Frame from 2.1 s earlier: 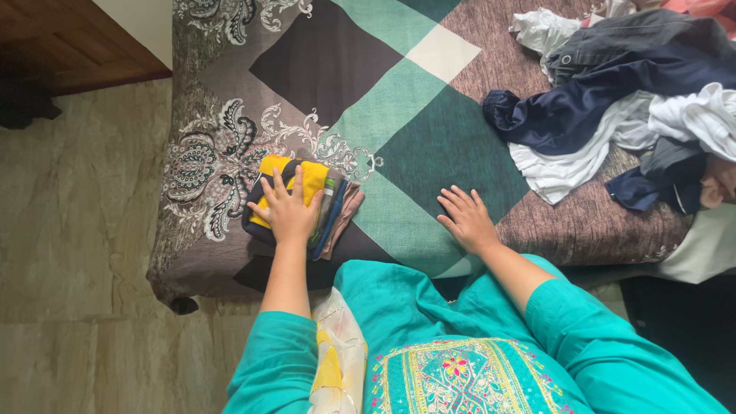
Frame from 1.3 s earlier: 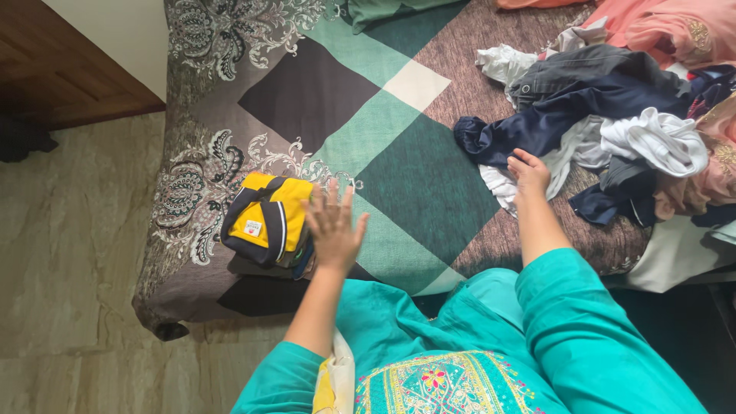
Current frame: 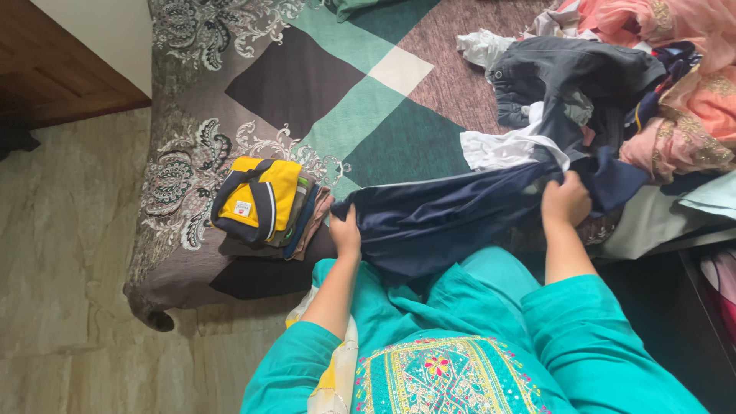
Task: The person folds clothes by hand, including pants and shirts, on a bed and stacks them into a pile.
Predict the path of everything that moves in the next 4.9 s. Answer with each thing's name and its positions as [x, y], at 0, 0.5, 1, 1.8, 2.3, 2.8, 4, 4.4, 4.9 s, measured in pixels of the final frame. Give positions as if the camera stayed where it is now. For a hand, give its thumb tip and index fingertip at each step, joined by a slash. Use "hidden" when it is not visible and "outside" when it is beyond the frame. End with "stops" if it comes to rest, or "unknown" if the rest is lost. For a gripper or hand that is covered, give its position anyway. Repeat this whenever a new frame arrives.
navy track pants: [471, 213] [480, 205] [481, 206] [482, 204] [482, 210] [486, 210] [426, 162] [427, 165] [445, 171]
left hand: [352, 206]/[347, 204] [366, 221]/[363, 217] [411, 249]/[402, 239] [409, 253]/[402, 245] [388, 223]/[400, 219] [392, 224]/[401, 226] [387, 251]/[387, 237] [376, 233]/[379, 225] [361, 232]/[364, 232]
right hand: [556, 181]/[565, 174] [411, 216]/[417, 182] [406, 216]/[415, 228] [409, 215]/[424, 225] [406, 224]/[392, 215] [405, 228]/[402, 217] [456, 246]/[455, 225] [463, 238]/[455, 223] [592, 197]/[607, 189]

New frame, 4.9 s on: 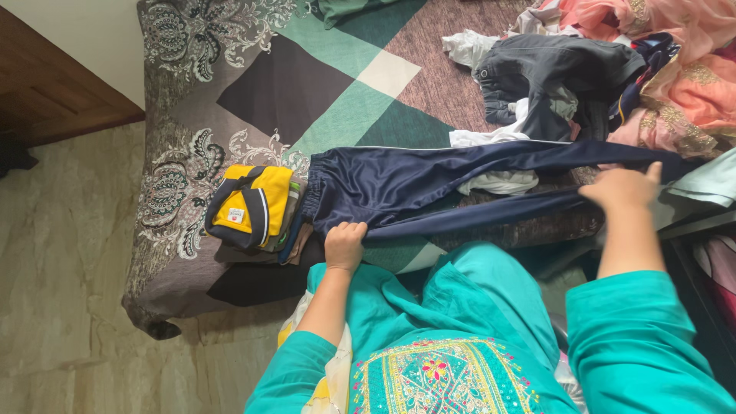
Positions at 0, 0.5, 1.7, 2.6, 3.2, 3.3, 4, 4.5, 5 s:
navy track pants: [437, 170] [441, 170] [444, 173] [460, 202] [476, 200] [481, 200] [507, 194] [571, 224] [552, 202]
left hand: [358, 234]/[361, 233] [374, 241]/[381, 235] [385, 246]/[386, 227] [314, 238]/[325, 233] [321, 173]/[324, 175] [322, 165]/[326, 168] [406, 231]/[393, 204] [405, 242]/[391, 239] [377, 258]/[362, 240]
right hand: [586, 190]/[600, 182] [632, 182]/[643, 169] [431, 239]/[428, 230] [636, 226]/[624, 220] [644, 195]/[661, 194] [644, 200]/[653, 203] [713, 141]/[670, 140] [716, 101]/[644, 87] outside/[721, 22]

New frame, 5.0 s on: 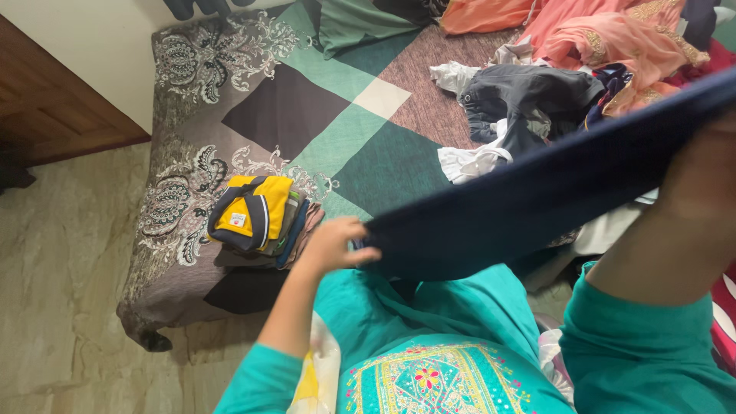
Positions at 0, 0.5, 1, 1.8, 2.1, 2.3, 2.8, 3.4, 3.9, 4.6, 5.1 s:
navy track pants: [529, 195] [510, 142] [419, 237] [395, 204] [392, 214] [393, 215] [398, 222] [393, 217] [381, 207] [392, 220] [389, 215]
left hand: [376, 258]/[361, 243] [306, 127]/[304, 117] [410, 233]/[417, 226] [393, 242]/[398, 242] [402, 266]/[405, 259] [400, 252]/[404, 250] [384, 183]/[381, 190] [374, 189]/[344, 174] [415, 278]/[412, 243] [375, 243]/[384, 227] [388, 231]/[386, 219]
right hand: [685, 56]/[644, 48] [690, 176]/[673, 157] [487, 347]/[462, 326] [428, 205]/[435, 199] [423, 254]/[433, 238] [422, 240]/[434, 244] [422, 228]/[442, 243] [421, 234]/[430, 244] [424, 239]/[424, 240] [431, 253]/[424, 245] [414, 241]/[430, 236]

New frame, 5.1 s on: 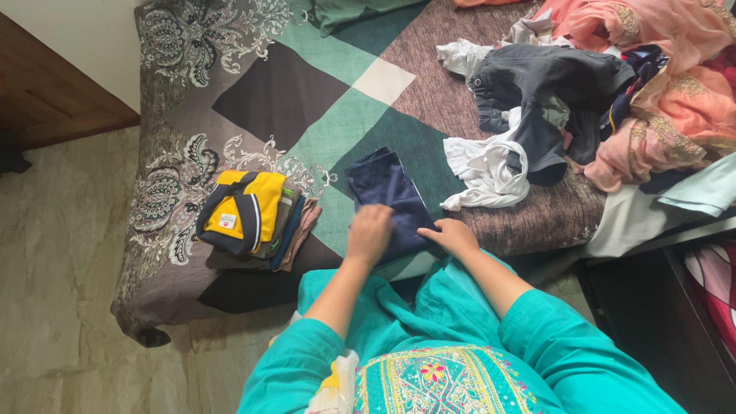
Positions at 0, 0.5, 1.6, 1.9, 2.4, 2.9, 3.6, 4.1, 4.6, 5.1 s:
navy track pants: [393, 205] [400, 210] [383, 210] [380, 214] [381, 229] [341, 254] [218, 208] [210, 211] [243, 208] [235, 213]
left hand: [392, 224]/[390, 211] [399, 251]/[413, 231] [421, 231]/[415, 204] [420, 232]/[415, 206] [386, 229]/[354, 210] [346, 240]/[359, 226] [243, 215]/[246, 209] [268, 179]/[240, 160] [271, 191]/[247, 175] [287, 186]/[251, 166]
right hand: [421, 233]/[437, 226] [431, 215]/[437, 215] [423, 219]/[429, 202] [413, 208]/[423, 215] [410, 222]/[406, 217] [398, 209]/[385, 207] [407, 236]/[407, 242] [407, 237]/[407, 244] [408, 233]/[409, 230] [458, 202]/[464, 203]

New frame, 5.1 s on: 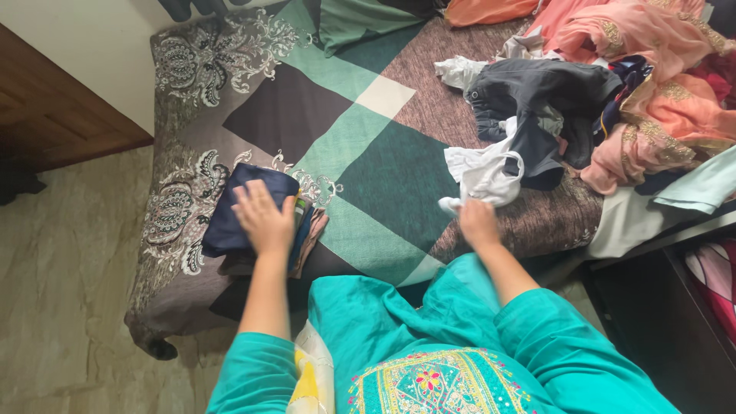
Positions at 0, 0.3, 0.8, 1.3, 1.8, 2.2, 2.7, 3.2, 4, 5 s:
white undershirt: [485, 174] [430, 216] [426, 215] [418, 231] [403, 252] [403, 234] [402, 251] [410, 209] [410, 206] [410, 168]
left hand: [292, 196]/[256, 178] [366, 219]/[372, 223] [407, 309]/[420, 313] [392, 252]/[406, 252] [339, 238]/[403, 221] [291, 228]/[322, 205] [189, 232]/[227, 211] [322, 179]/[313, 159] [335, 243]/[333, 250] [319, 176]/[324, 170]
right hand: [457, 209]/[464, 210] [381, 296]/[378, 291] [432, 218]/[433, 217] [415, 242]/[390, 244] [424, 255]/[417, 254] [478, 205]/[477, 190] [565, 204]/[597, 178] [464, 164]/[489, 145] [479, 215]/[491, 205] [503, 162]/[506, 150]

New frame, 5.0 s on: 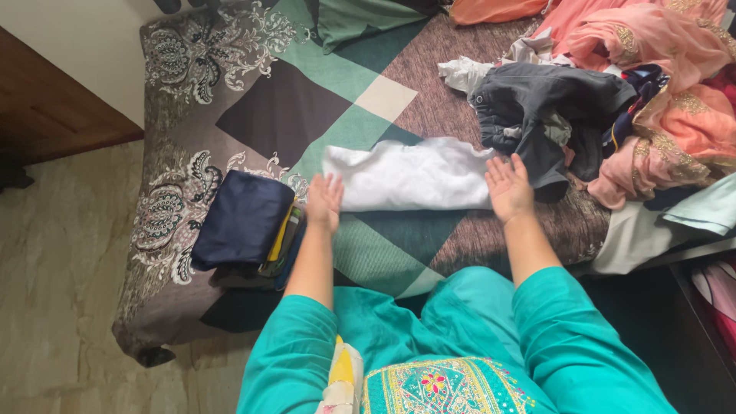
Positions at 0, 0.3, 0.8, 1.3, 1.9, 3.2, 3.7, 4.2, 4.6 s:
white undershirt: [411, 176] [412, 174] [413, 180] [404, 188] [322, 208] [235, 217] [239, 232] stops
dark gray pants: [546, 99] [546, 99] [546, 99] [546, 99] [546, 99] [546, 99] [546, 99] [546, 99] [530, 127]
left hand: [315, 180]/[319, 173] [378, 218]/[378, 191] [384, 227]/[386, 212] [376, 210]/[388, 203] [292, 208]/[311, 192] [247, 184]/[224, 171] [262, 207]/[239, 191] [261, 205]/[234, 183] [355, 226]/[351, 213]
right hand: [509, 168]/[512, 155] [435, 222]/[428, 184] [444, 189]/[445, 169] [440, 181]/[418, 168] [411, 244]/[402, 232] [413, 248]/[406, 249] [412, 247]/[406, 248] [509, 199]/[505, 193] [446, 211]/[450, 186]

